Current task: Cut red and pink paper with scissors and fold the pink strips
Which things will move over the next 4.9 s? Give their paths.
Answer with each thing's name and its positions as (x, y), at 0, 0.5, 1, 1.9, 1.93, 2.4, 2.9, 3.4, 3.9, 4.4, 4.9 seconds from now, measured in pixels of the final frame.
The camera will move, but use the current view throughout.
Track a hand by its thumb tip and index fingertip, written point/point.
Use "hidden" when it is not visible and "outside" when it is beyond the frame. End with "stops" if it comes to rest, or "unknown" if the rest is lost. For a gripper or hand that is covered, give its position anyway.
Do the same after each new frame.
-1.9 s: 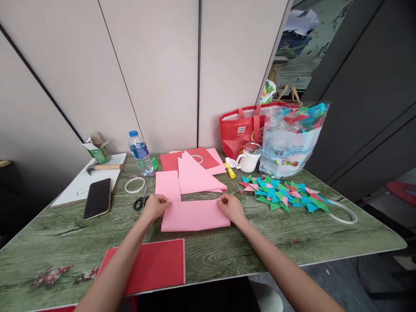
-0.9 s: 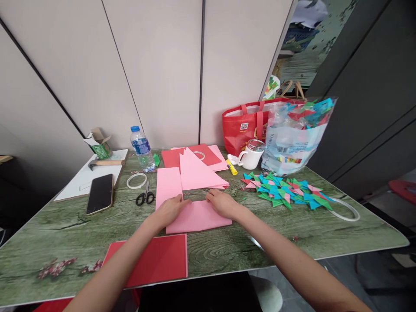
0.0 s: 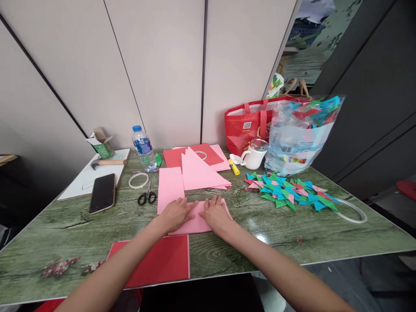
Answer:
pink paper sheet: (198, 217) (199, 218) (199, 218) (202, 216) (202, 216) (202, 217) (198, 218) (197, 216) (190, 171) (167, 184) (165, 178)
left hand: (193, 215)/(197, 202) (196, 233)/(195, 201) (196, 235)/(195, 202) (202, 234)/(202, 207) (203, 233)/(201, 207) (192, 239)/(201, 213) (172, 243)/(186, 213) (168, 233)/(180, 209) (160, 191)/(146, 173) (166, 178)/(163, 170) (177, 181)/(175, 177)
right hand: (201, 213)/(207, 200) (194, 226)/(208, 199) (206, 228)/(209, 203) (231, 223)/(222, 209) (231, 223)/(222, 209) unknown

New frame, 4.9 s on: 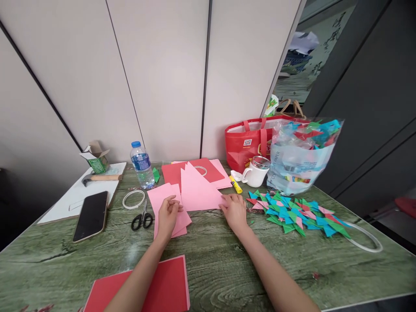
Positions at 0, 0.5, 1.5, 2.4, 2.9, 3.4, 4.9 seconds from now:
pink paper sheet: (168, 206) (167, 193) stops
pink paper sheet: (199, 192) (199, 189) (183, 211) (181, 220) (184, 223) (189, 223) (196, 207)
left hand: (178, 203)/(176, 197) (167, 193)/(178, 193) (175, 200)/(172, 204) (170, 198)/(165, 214) (174, 203)/(165, 215) (184, 206)/(180, 199) (178, 209)/(177, 206)
right hand: (223, 202)/(222, 196) (229, 193)/(226, 191) (206, 233)/(204, 203) (211, 235)/(197, 230) (206, 230)/(198, 211) (209, 242)/(193, 213) (221, 212)/(216, 198)

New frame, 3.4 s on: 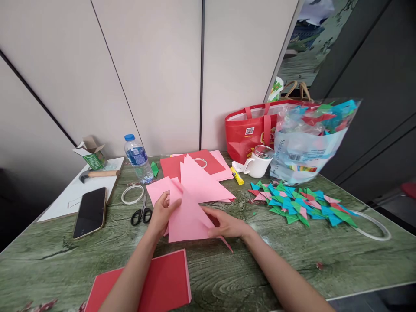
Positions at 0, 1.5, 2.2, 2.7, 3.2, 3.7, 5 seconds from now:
pink paper sheet: (188, 218) (195, 202) (198, 193) (199, 200) (196, 202) (197, 204) (196, 206)
left hand: (183, 202)/(178, 194) (176, 205)/(176, 202) (177, 198)/(180, 195) (181, 203)/(179, 196) (176, 198)/(176, 196) (176, 198)/(171, 185) (174, 196)/(172, 194)
right hand: (208, 239)/(192, 208) (221, 207)/(216, 192) (219, 197)/(218, 191) (224, 192)/(223, 194) (218, 197)/(221, 190) stops

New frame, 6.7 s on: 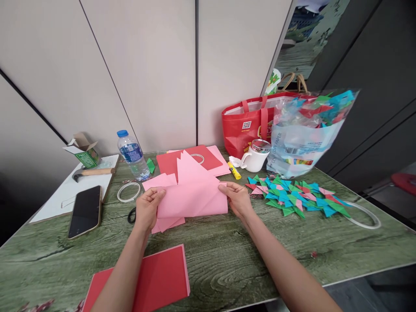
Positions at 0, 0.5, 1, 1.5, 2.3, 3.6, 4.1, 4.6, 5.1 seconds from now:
pink paper sheet: (192, 200) (191, 200) (192, 201) (192, 201) (192, 202) (197, 200) (195, 224) (196, 217) (198, 230)
left hand: (167, 192)/(164, 192) (165, 192)/(163, 192) (165, 193)/(164, 191) (166, 192)/(164, 191) (167, 192)/(166, 193) (163, 196)/(162, 198) (152, 219)/(154, 218) (158, 233)/(169, 233) (161, 256)/(172, 253)
right hand: (220, 188)/(220, 184) (219, 189)/(219, 184) (219, 189)/(220, 186) (219, 189)/(220, 186) (219, 190)/(221, 186) (227, 190)/(228, 188) (233, 207)/(233, 202) (231, 224)/(232, 220) (232, 242)/(234, 242)

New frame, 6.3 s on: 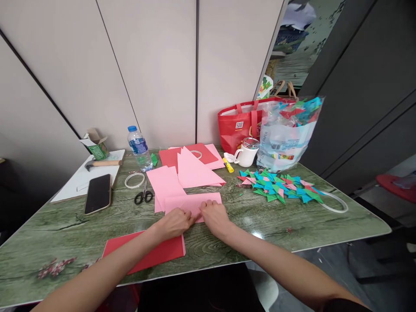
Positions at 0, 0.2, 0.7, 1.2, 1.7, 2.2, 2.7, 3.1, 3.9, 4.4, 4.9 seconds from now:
left hand: (188, 221)/(196, 217) (188, 221)/(193, 218) (188, 215)/(194, 212) (191, 215)/(198, 209) (188, 215)/(198, 206) (188, 213)/(194, 200) (188, 213)/(190, 198) (185, 218)/(194, 208) (173, 209)/(178, 197) stops
right hand: (203, 210)/(203, 210) (193, 209)/(193, 210) (198, 209)/(195, 207) (199, 204)/(197, 204) (198, 203)/(193, 192) (189, 211)/(191, 192) (191, 213)/(187, 199) (193, 213)/(188, 198) (190, 214)/(183, 201) (192, 214)/(190, 198) (218, 211)/(215, 194)

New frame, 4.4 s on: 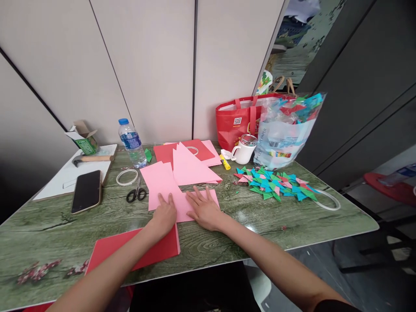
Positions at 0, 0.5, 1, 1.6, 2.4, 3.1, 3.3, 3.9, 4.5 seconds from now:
pink paper sheet: (188, 206) (189, 207) (189, 206) (184, 170) (181, 175) (188, 180) (189, 180) (192, 181) (198, 188)
left hand: (167, 207)/(169, 194) (165, 208)/(169, 195) (160, 209)/(166, 198) (157, 173)/(164, 177) (178, 187)/(179, 189) (186, 197)/(188, 195) (186, 196)/(188, 195) (187, 199)/(191, 198) (188, 206)/(194, 199)
right hand: (187, 214)/(185, 197) (213, 210)/(211, 193) (212, 210)/(209, 190) (202, 176)/(202, 175) (191, 188)/(193, 180) (194, 183)/(195, 180) (195, 183)/(195, 180) (195, 183)/(197, 179) (203, 175)/(204, 171)

